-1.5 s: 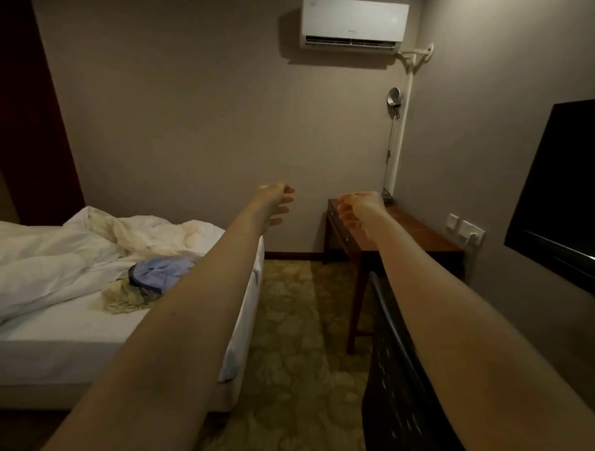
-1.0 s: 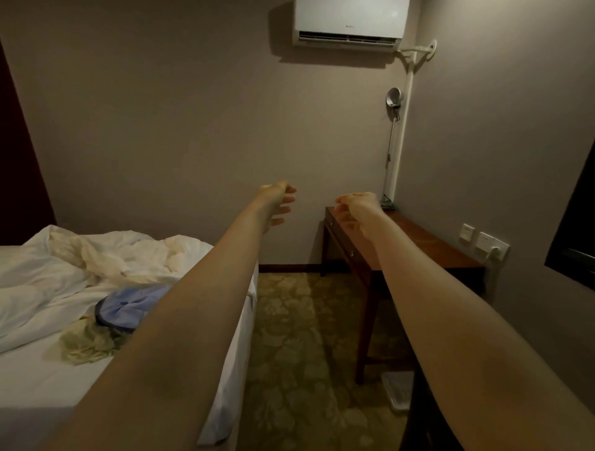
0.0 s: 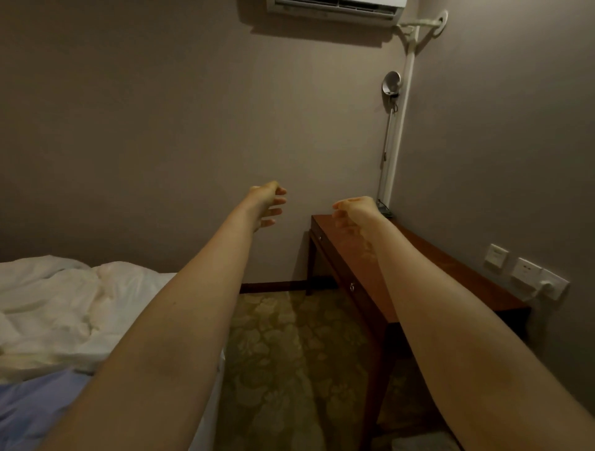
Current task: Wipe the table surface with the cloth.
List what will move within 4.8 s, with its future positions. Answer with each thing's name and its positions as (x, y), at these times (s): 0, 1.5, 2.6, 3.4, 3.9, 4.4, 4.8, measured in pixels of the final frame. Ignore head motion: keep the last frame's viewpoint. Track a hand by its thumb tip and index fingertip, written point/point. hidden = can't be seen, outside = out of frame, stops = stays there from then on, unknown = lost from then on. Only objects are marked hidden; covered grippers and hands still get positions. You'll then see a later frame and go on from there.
folded gray striped cloth: (385, 211) (385, 211) (385, 211) (385, 211) (378, 215) (384, 221) (387, 227)
left hand: (280, 189)/(288, 194) (290, 170)/(292, 171) (325, 179)/(327, 181) (359, 193)/(360, 195) (368, 206)/(368, 207) (378, 212)/(379, 210) (385, 218)/(392, 214)
right hand: (343, 206)/(333, 209) (316, 180)/(311, 180) (343, 189)/(340, 188) (373, 203)/(370, 202) (379, 211)/(385, 216) (383, 215)/(391, 218) (390, 216)/(398, 214)

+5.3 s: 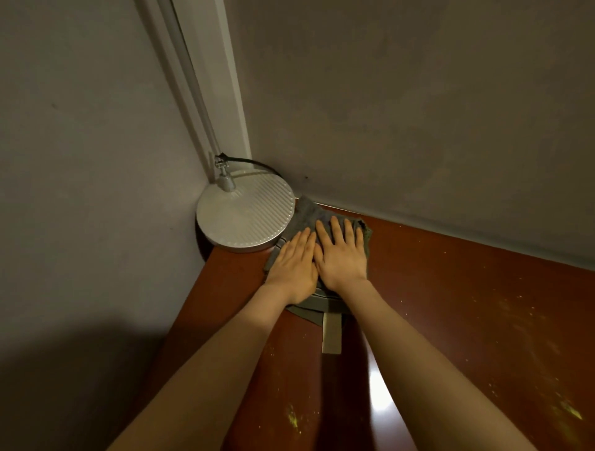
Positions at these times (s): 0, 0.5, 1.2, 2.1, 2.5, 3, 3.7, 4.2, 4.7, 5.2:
folded gray striped cloth: (318, 258) (258, 326) (224, 330) outside outside outside outside outside outside outside
left hand: (314, 258)/(309, 229) (259, 330)/(243, 294) (207, 325)/(201, 290) outside/(129, 425) outside outside outside outside outside outside
right hand: (314, 241)/(320, 217) (249, 317)/(247, 277) (207, 312)/(210, 278) outside/(139, 411) outside outside outside outside outside outside

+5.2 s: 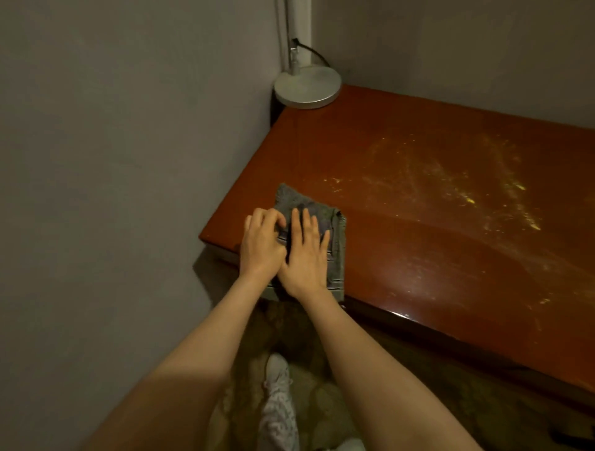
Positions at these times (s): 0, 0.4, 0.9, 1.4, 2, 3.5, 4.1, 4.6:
folded gray striped cloth: (303, 245) (295, 252) (379, 279) (450, 301) (255, 255) (316, 202) (440, 213) (511, 230)
left hand: (269, 238)/(280, 227) (260, 241)/(262, 235) (341, 261)/(344, 255) (415, 272)/(423, 266) (218, 249)/(218, 241) (312, 180)/(306, 164) (444, 193)/(432, 173) (494, 198)/(493, 185)
right hand: (274, 243)/(295, 206) (262, 266)/(273, 226) (342, 290)/(356, 249) (427, 286)/(440, 257) (227, 258)/(236, 228) (302, 189)/(311, 167) (426, 202)/(438, 179) (498, 212)/(511, 194)

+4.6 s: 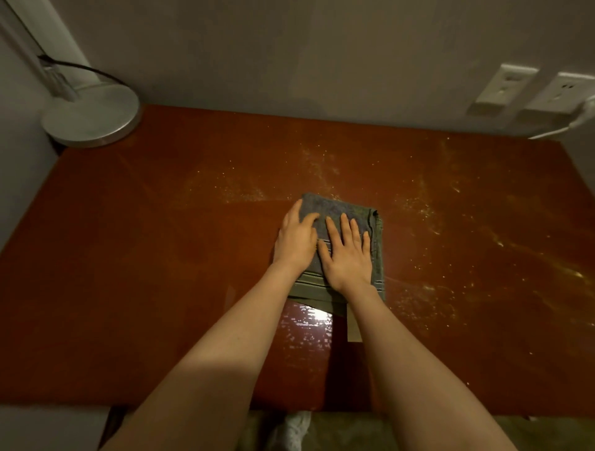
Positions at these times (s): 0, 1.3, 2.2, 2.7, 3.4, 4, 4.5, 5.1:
folded gray striped cloth: (336, 254) (150, 233) (235, 189) (335, 193) (373, 202) (256, 153) (205, 152) (232, 139)
left hand: (313, 225)/(313, 208) (116, 210)/(119, 180) (223, 167)/(216, 143) (328, 169)/(322, 146) (341, 173)/(349, 166) (222, 131)/(233, 126) (179, 131)/(181, 112) (213, 113)/(207, 98)
right hand: (319, 240)/(330, 214) (124, 213)/(140, 190) (220, 179)/(228, 149) (322, 182)/(334, 154) (390, 185)/(416, 180) (280, 133)/(295, 121) (188, 138)/(192, 117) (218, 120)/(220, 104)

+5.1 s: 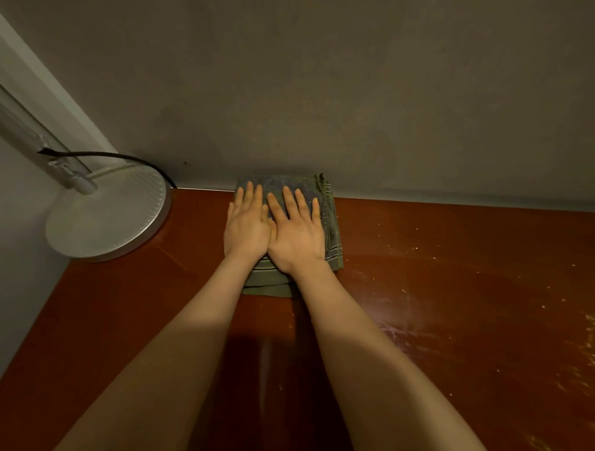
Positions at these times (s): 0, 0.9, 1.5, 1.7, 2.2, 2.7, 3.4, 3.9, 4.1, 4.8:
folded gray striped cloth: (287, 234) (544, 278) (581, 300) (575, 298) (539, 274) (306, 320) (281, 340) (290, 342) (309, 348) (493, 382)
left hand: (262, 202)/(254, 180) (522, 238)/(513, 207) (549, 260)/(517, 224) (540, 262)/(514, 245) (501, 226)/(477, 212) (272, 268)/(260, 266) (256, 313)/(249, 274) (264, 318)/(253, 280) (283, 324)/(268, 284) (470, 350)/(447, 304)
right hand: (270, 215)/(271, 189) (532, 258)/(539, 227) outside outside outside (346, 280)/(361, 278) (261, 318)/(270, 278) (270, 324)/(277, 284) (289, 328)/(294, 287) (478, 359)/(477, 313)

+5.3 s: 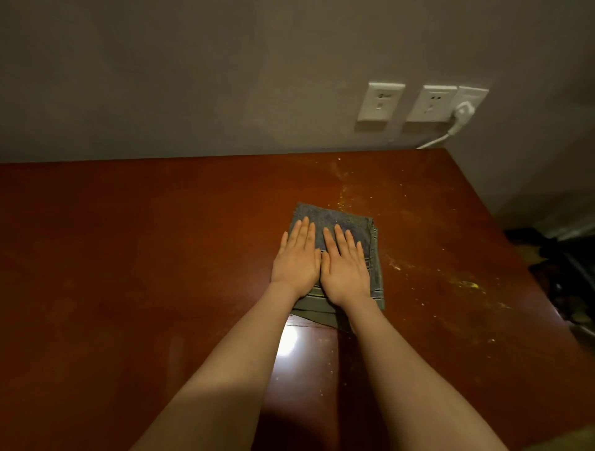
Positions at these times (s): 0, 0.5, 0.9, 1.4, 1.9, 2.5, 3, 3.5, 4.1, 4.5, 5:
folded gray striped cloth: (336, 265) (355, 272) (363, 271) (291, 290) (171, 392) (186, 377) (245, 370) (335, 357) (432, 338) (431, 342) (387, 358)
left hand: (317, 244)/(309, 218) (338, 246)/(326, 222) (330, 248)/(332, 233) (257, 256)/(251, 238) (129, 361)/(123, 342) (156, 355)/(152, 317) (218, 350)/(208, 314) (313, 336)/(301, 301) (413, 318)/(400, 286) (400, 322)/(375, 298) (355, 334)/(333, 302)
right hand: (323, 250)/(327, 225) (376, 259)/(399, 236) (396, 263)/(409, 255) (328, 263)/(339, 253) (213, 359)/(230, 342) (166, 354)/(177, 312) (227, 348)/(230, 309) (321, 333)/(321, 299) (420, 318)/(416, 288) (459, 324)/(477, 318) (420, 320)/(428, 307)

